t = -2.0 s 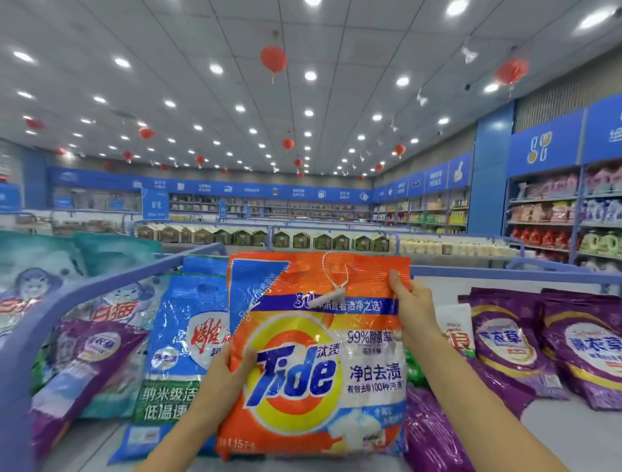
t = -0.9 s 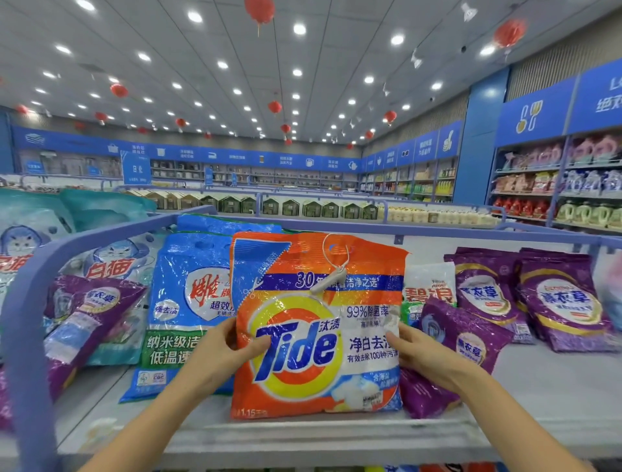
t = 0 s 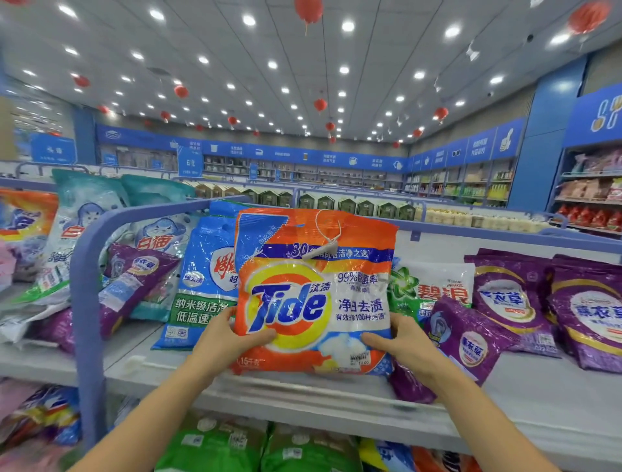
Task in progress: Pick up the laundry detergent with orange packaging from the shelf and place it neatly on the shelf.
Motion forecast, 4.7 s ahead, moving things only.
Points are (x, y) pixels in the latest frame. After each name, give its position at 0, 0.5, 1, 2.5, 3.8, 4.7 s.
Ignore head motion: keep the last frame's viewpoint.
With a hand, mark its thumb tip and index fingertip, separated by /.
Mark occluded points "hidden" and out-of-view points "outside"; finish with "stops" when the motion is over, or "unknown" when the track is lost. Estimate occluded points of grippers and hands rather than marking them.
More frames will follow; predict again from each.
large orange Tide detergent bag: (314, 292) (101, 223) outside outside outside outside
left hand: (280, 333)/(257, 312) (21, 308)/(58, 276) unknown
right hand: (359, 337)/(358, 324) (205, 291)/(213, 261) outside outside outside outside/(11, 220)

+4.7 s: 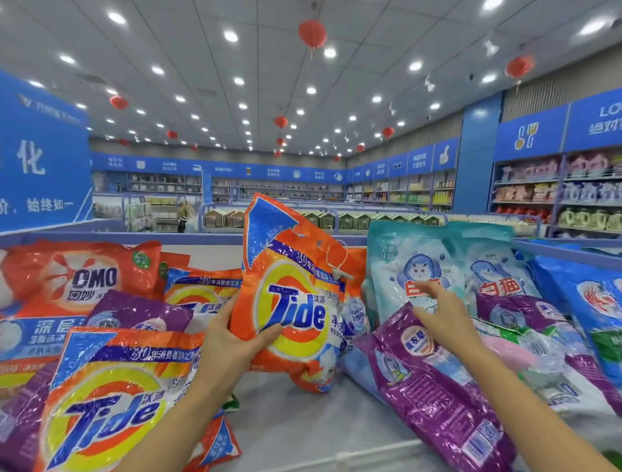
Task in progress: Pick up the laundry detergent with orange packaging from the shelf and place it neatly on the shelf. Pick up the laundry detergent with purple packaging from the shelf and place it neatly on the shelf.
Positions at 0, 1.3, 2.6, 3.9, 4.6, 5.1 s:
large orange Tide detergent bag: (294, 294) (292, 331) (306, 324) (272, 329) stops
purple detergent bag with back label showing: (435, 389) (437, 372) stops
purple Eichimoo lavender detergent bag: (83, 346) (83, 346) (83, 346) outside hidden outside
left hand: (291, 325)/(265, 294) (262, 298)/(251, 314) (234, 288)/(241, 300) (64, 374)/(62, 378) outside outside
right hand: (400, 303)/(403, 286) (322, 301)/(327, 307) (367, 272)/(362, 274) (163, 360)/(161, 348) outside (62, 327)/(74, 312)

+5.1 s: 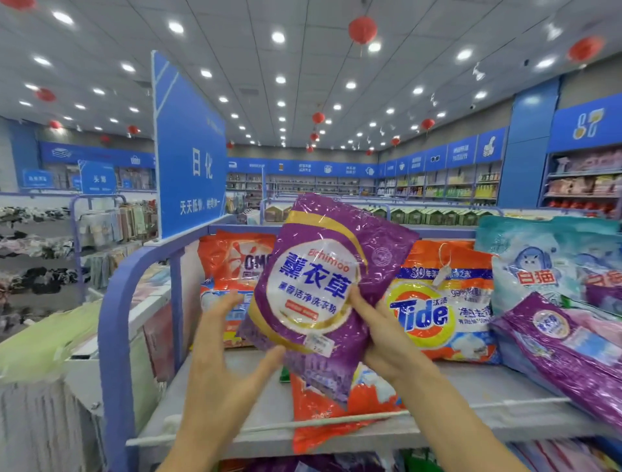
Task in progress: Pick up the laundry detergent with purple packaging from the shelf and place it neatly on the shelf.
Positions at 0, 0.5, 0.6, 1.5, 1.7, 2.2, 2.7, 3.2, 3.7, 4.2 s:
purple Eichimoo lavender detergent bag: (323, 292) (591, 329) outside outside outside outside outside outside outside outside
left hand: (291, 355)/(253, 292) (610, 440)/(570, 376) outside outside outside outside outside outside outside outside
right hand: (342, 288)/(334, 280) outside/(615, 305) outside outside outside outside outside outside outside outside

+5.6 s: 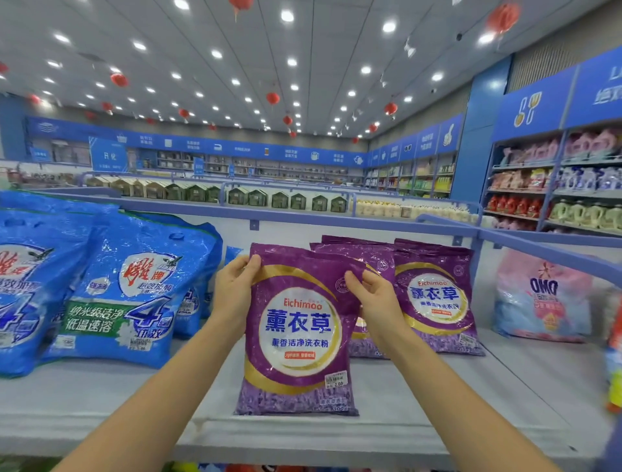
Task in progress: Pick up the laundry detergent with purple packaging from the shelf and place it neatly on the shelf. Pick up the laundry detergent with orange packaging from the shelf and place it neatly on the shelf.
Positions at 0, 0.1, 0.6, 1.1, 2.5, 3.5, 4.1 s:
purple Eichimoo lavender detergent bag: (299, 331) (301, 328) (307, 326) (309, 325) (438, 309) stops
left hand: (261, 255)/(271, 261) (258, 248)/(270, 256) (288, 399)/(302, 347) (289, 395)/(301, 346) (454, 354)/(430, 320) (440, 334)/(406, 293) (523, 315)/(511, 271)
right hand: (341, 270)/(335, 274) (345, 260)/(337, 274) (354, 254)/(343, 270) (357, 274)/(346, 282) (476, 323)/(471, 319) (467, 326)/(479, 303) (584, 283)/(588, 248)

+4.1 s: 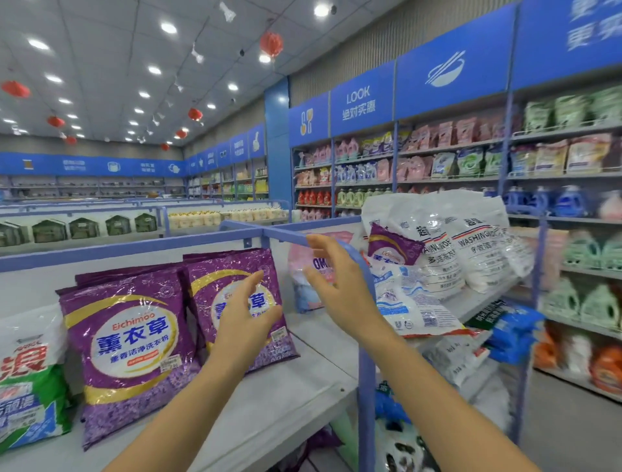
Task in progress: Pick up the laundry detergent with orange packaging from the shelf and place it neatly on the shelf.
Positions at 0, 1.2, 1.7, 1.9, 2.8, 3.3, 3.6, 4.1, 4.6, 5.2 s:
orange OMO detergent bag: (410, 304) (402, 297) (405, 289) (393, 282) (412, 256) (402, 284) (403, 283) (397, 278) (388, 281) (386, 283)
left hand: (284, 303)/(271, 265) (439, 342)/(408, 308) (406, 283)/(387, 279) (381, 258)/(380, 263) (389, 280)/(349, 272) (364, 244)/(360, 252) (364, 246)/(369, 245) (361, 242)/(355, 251) (363, 275)/(358, 285) (392, 304)/(379, 300)
right hand: (312, 264)/(310, 234) (436, 320)/(420, 296) (442, 264)/(438, 260) (431, 280)/(430, 273) (408, 224)/(406, 204) (405, 235)/(395, 226) (420, 229)/(423, 236) (407, 219)/(415, 228) (425, 263)/(409, 257) (413, 286)/(403, 287)

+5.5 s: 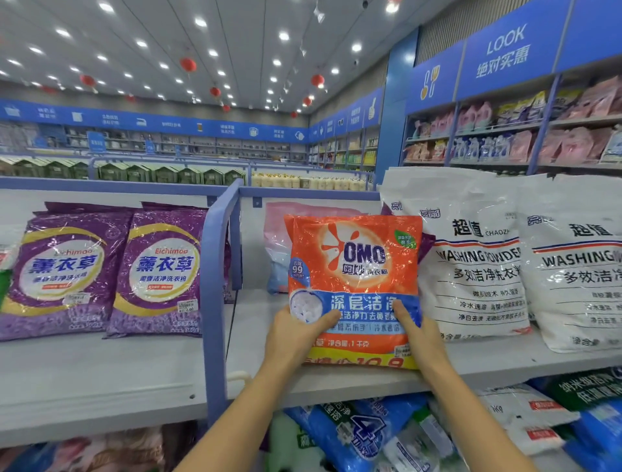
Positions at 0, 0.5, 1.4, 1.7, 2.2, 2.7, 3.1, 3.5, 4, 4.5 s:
orange OMO detergent bag: (355, 292) (289, 286) hidden hidden hidden hidden hidden hidden hidden hidden
left hand: (343, 312)/(321, 311) (207, 340)/(207, 334) unknown
right hand: (393, 302)/(386, 312) (352, 313)/(344, 339) unknown

